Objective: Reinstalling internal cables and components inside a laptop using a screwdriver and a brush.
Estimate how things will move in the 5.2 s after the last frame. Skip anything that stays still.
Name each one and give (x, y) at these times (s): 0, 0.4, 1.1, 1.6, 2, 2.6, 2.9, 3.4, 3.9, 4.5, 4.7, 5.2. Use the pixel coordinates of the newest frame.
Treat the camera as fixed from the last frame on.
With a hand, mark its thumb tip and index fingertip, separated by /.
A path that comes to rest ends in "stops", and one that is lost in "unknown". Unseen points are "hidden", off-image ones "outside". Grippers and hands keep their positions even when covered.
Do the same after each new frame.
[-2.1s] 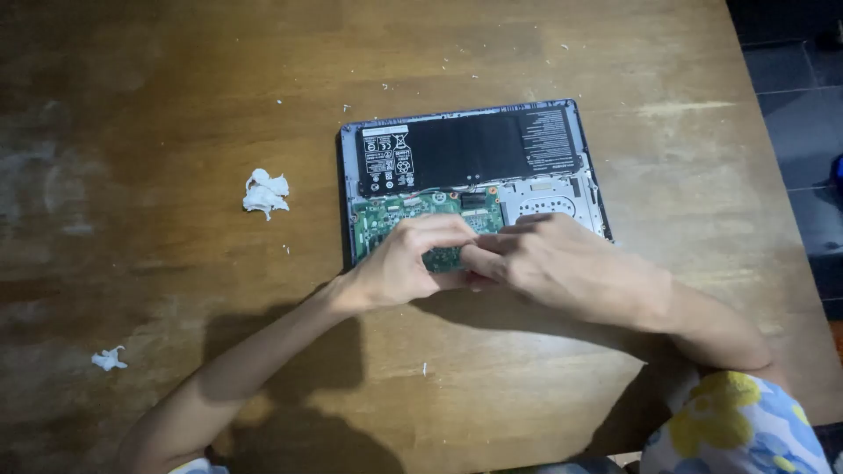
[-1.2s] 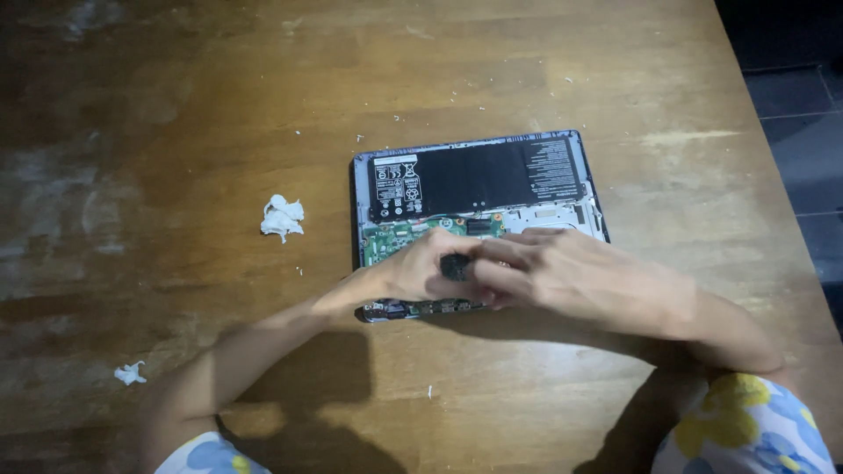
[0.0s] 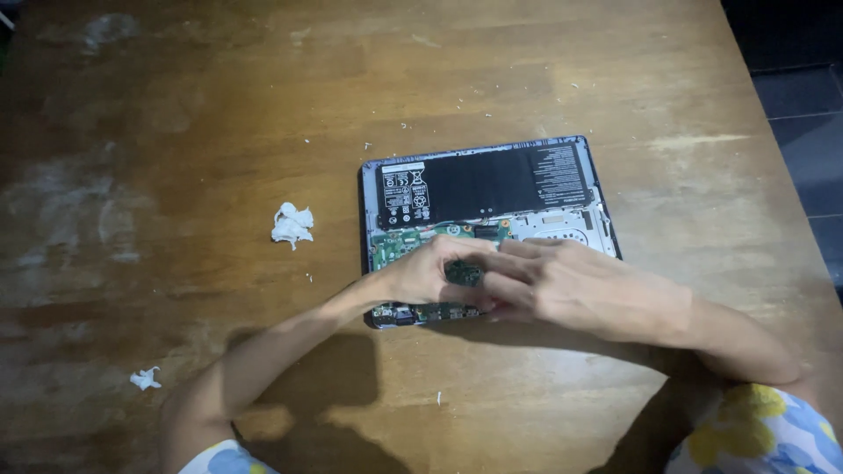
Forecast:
red-handled screwdriver: hidden hidden (494, 303) hidden hidden hidden hidden hidden (509, 226) (470, 225) (469, 224) (477, 233)
left hand: (492, 309)/(508, 281) (496, 301)/(503, 287) (492, 313)/(496, 299) (494, 311)/(498, 304) (495, 313)/(502, 306) (489, 306)/(500, 300) (493, 306)/(511, 292) (488, 315)/(495, 302) (491, 275)/(506, 249) (476, 241)/(479, 230) (481, 240)/(485, 230) (478, 248)/(497, 243)
right hand: (495, 314)/(508, 296) (488, 309)/(489, 294) (492, 313)/(504, 305) (495, 319)/(492, 309) (509, 315)/(497, 306) (505, 316)/(489, 306) (510, 315)/(494, 305) (514, 295)/(507, 299) (520, 239)/(512, 222) (475, 262)/(489, 238) (470, 274)/(489, 245) (488, 227)/(487, 216)

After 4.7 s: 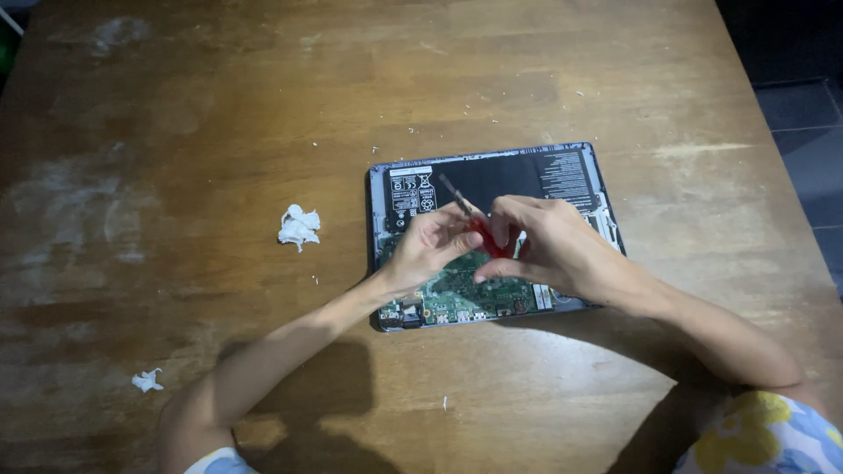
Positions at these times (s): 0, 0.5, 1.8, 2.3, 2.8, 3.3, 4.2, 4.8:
red-handled screwdriver: (478, 225) (486, 235) (486, 241) (487, 240) (477, 221) (480, 224) (575, 231) (575, 253)
left hand: (490, 241)/(494, 231) (487, 249)/(506, 245) (498, 259)/(492, 240) (499, 256)/(494, 241) (485, 225)/(484, 220) (489, 230)/(490, 223) (486, 234)/(491, 217) (491, 245)/(496, 230)
right hand: (480, 274)/(499, 246) (499, 228)/(498, 217) (486, 240)/(488, 232) (488, 235)/(492, 227) (521, 272)/(520, 267) (522, 277)/(522, 277) (598, 238)/(582, 225) (600, 255)/(580, 248)

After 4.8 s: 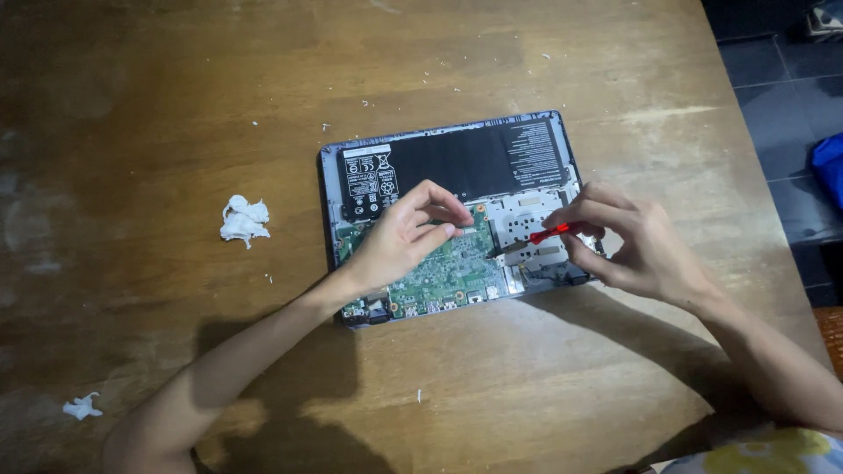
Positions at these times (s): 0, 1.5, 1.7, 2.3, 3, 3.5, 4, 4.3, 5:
red-handled screwdriver: (544, 234) (545, 250) (544, 252) (539, 257) (515, 261) (513, 257) (496, 246) (506, 242) (503, 231)
left hand: (456, 231)/(461, 214) (468, 260)/(486, 256) (466, 259)/(486, 254) (467, 259)/(484, 253) (471, 260)/(480, 256) (471, 257)/(479, 253) (471, 252)/(485, 242) (521, 257)/(510, 230) (511, 256)/(493, 240)
right hand: (569, 236)/(549, 229) (567, 269)/(549, 247) (567, 265)/(548, 249) (564, 269)/(541, 253) (555, 283)/(526, 259) (564, 276)/(525, 255) (512, 239)/(536, 240) (513, 226)/(537, 228) (505, 242)/(505, 221)

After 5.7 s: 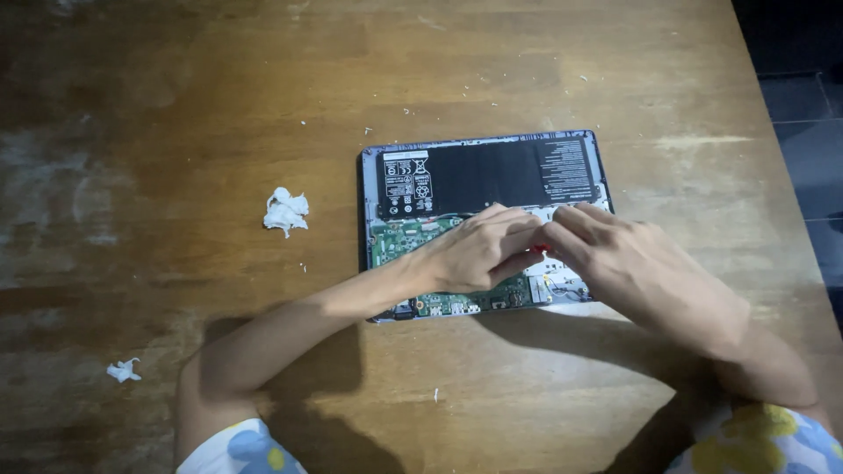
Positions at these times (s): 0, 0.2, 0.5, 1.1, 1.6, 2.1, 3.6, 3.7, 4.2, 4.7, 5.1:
red-handled screwdriver: (540, 249) (550, 247) (549, 249) (548, 239) (555, 239) (551, 238) (540, 261) (535, 255) (538, 256) (541, 256) (547, 256)
left hand: (541, 257)/(540, 252) (544, 262)/(538, 249) (538, 259)/(544, 253) (537, 254)/(547, 252) (533, 258)/(544, 250) (537, 257)/(545, 244) (550, 272)/(530, 248) (547, 263)/(540, 243) (541, 258)/(538, 252) (547, 272)/(543, 246) (549, 273)/(543, 247)
right hand: (577, 262)/(547, 246) (539, 256)/(570, 244) (591, 256)/(570, 249) (540, 251)/(565, 242) (582, 254)/(529, 230) (572, 261)/(551, 254) (540, 273)/(568, 264) (553, 270)/(550, 245) (573, 270)/(542, 257) (544, 265)/(551, 247) (539, 271)/(557, 247)

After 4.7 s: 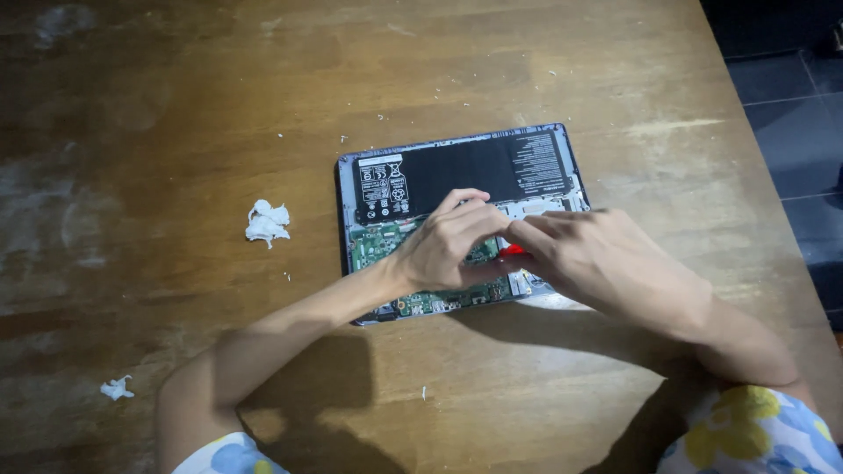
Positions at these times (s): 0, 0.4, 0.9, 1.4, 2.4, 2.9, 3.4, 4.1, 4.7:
left hand: (519, 265)/(514, 240) (521, 266)/(514, 241) (515, 255)/(514, 237) (514, 252)/(518, 231) (516, 256)/(513, 246) (508, 256)/(518, 240) (506, 257)/(509, 254) (502, 252)/(503, 255) (512, 262)/(512, 242)
right hand: (516, 259)/(521, 241) (510, 265)/(526, 240) (506, 263)/(525, 230) (537, 240)/(526, 235) (507, 252)/(542, 235) (510, 261)/(520, 233) (535, 255)/(523, 256) (541, 254)/(518, 253) (504, 268)/(506, 234)

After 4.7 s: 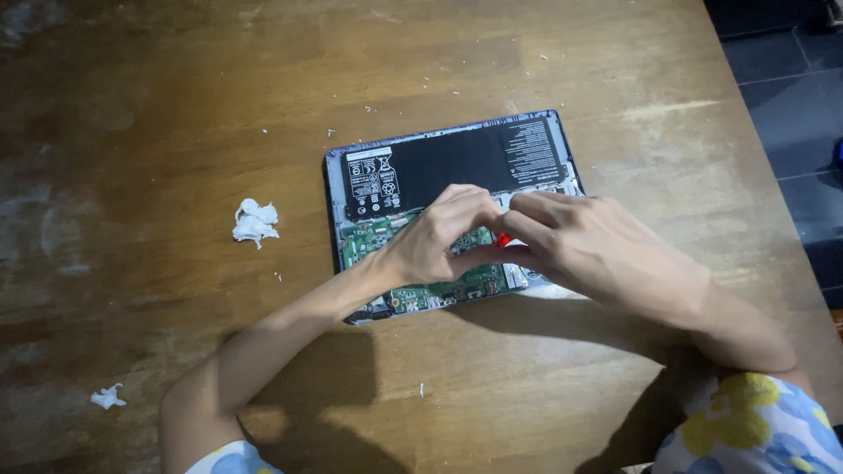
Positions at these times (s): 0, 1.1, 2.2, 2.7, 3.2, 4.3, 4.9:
red-handled screwdriver: (503, 240) (504, 247) (506, 242) (506, 243) (506, 245) (502, 234) (522, 196)
left hand: (506, 255)/(505, 235) (510, 260)/(503, 241) (508, 253)/(514, 232) (502, 246)/(511, 243) (495, 252)/(510, 234) (494, 247)/(503, 218) (441, 201)/(468, 197)
right hand: (497, 262)/(499, 226) (505, 264)/(507, 237) (500, 261)/(501, 224) (536, 242)/(518, 240) (511, 261)/(518, 239) (507, 251)/(516, 229) (539, 198)/(541, 180)

